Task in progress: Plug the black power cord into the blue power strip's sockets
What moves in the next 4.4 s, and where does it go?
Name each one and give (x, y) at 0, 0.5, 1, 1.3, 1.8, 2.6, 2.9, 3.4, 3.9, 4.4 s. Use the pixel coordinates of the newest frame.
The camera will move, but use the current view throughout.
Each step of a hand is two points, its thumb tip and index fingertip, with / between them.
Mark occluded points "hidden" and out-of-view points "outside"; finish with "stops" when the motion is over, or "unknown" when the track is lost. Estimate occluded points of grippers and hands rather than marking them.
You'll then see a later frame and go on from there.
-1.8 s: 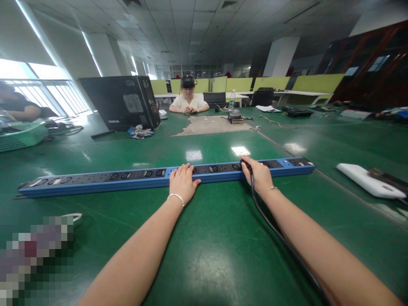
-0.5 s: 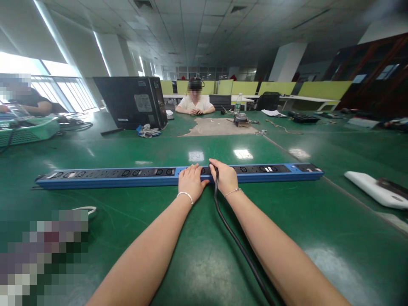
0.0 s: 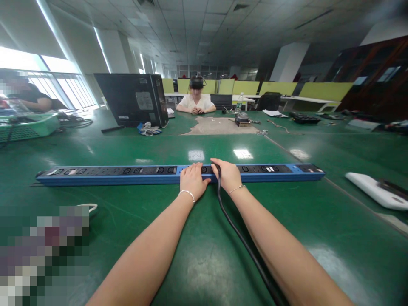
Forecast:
black power cord: (232, 226) (226, 229) (221, 225) (219, 220) (180, 226) (179, 222) (183, 226) (142, 230) (145, 228) (141, 233)
left hand: (208, 179)/(202, 164) (209, 178)/(205, 160) (213, 173)/(217, 167) (215, 166)/(216, 162) (177, 167)/(175, 161) (184, 172)/(182, 167) (183, 167)/(180, 163) (145, 169)/(141, 163) (148, 169)/(145, 163) (149, 172)/(145, 166)
right hand: (213, 165)/(210, 161) (217, 174)/(213, 162) (219, 179)/(215, 164) (215, 179)/(216, 163) stops

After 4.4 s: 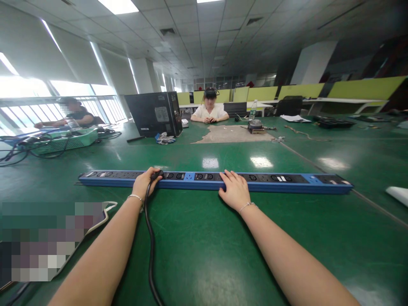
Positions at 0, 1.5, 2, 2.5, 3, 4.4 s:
black power cord: (151, 233) (179, 227) (208, 228) (222, 236) (225, 239) (276, 243)
left hand: (161, 177)/(159, 172) (187, 182)/(187, 169) (194, 186)/(187, 172) stops
right hand: (222, 188)/(221, 175) (189, 181)/(187, 169) (214, 171)/(214, 164) (220, 175)/(217, 168) (220, 175)/(219, 169) (256, 170)/(255, 164)

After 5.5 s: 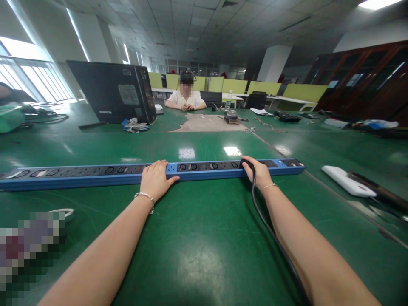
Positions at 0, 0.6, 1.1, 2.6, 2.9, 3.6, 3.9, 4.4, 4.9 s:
black power cord: (266, 224) (297, 223) (297, 223) (305, 223) (314, 219) (298, 223) (301, 221) (273, 219) (266, 223)
right hand: (244, 164)/(241, 158) (279, 157)/(280, 152) (272, 161)/(270, 156) (280, 162)/(278, 157) (293, 157)/(291, 151) (272, 162)/(270, 157) (281, 155)/(278, 151) (246, 160)/(245, 156) (246, 162)/(244, 157)

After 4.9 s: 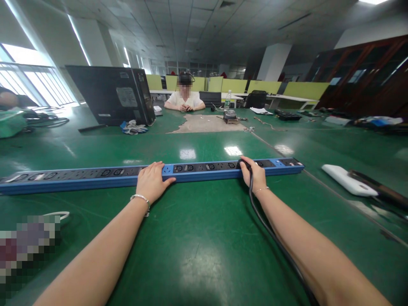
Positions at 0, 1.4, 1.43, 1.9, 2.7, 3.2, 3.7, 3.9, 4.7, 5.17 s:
black power cord: (265, 224) (222, 226) (222, 226) (219, 226) (213, 226) (210, 220) (171, 232) (173, 231) (171, 233) (171, 235)
left hand: (174, 178)/(165, 165) (175, 178)/(166, 164) (175, 178)/(166, 164) (175, 178)/(167, 164) (202, 170)/(204, 158) (200, 154)/(201, 145) (168, 166)/(168, 158) (169, 166)/(169, 158) (171, 170)/(171, 162) (172, 171)/(171, 163)
right hand: (244, 162)/(242, 156) (199, 164)/(198, 157) (199, 163)/(198, 157) (197, 163)/(196, 158) (206, 176)/(204, 161) stops

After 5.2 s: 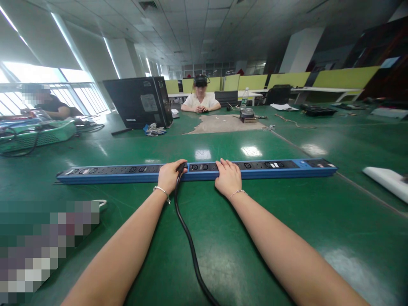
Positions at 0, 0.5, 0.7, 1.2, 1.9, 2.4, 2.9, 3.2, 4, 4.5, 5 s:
black power cord: (186, 229) (152, 225) (155, 229) (154, 231) (155, 224) (176, 231) (176, 229) (187, 223) (212, 226) (213, 228) (215, 232)
left hand: (187, 169)/(186, 162) (154, 161)/(153, 154) (153, 167)/(152, 160) (154, 169)/(154, 163) (162, 158)/(160, 150) (184, 167)/(184, 160) (184, 167)/(184, 159) (201, 161)/(200, 153) (215, 164)/(219, 158) (211, 167)/(215, 163) (211, 174)/(208, 162)

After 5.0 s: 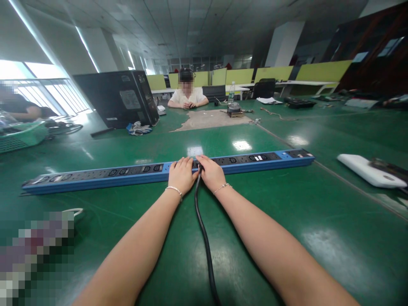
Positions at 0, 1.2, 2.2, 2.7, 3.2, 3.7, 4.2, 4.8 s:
black power cord: (203, 229) (266, 225) (302, 222) (302, 222) (315, 219) (311, 221) (309, 220) (300, 222)
right hand: (201, 166)/(196, 157) (244, 158)/(240, 152) (282, 152)/(280, 145) (278, 155)/(275, 149) (297, 148)/(296, 143) (287, 153)/(284, 149) (281, 151)/(280, 146) (277, 155)/(275, 149)

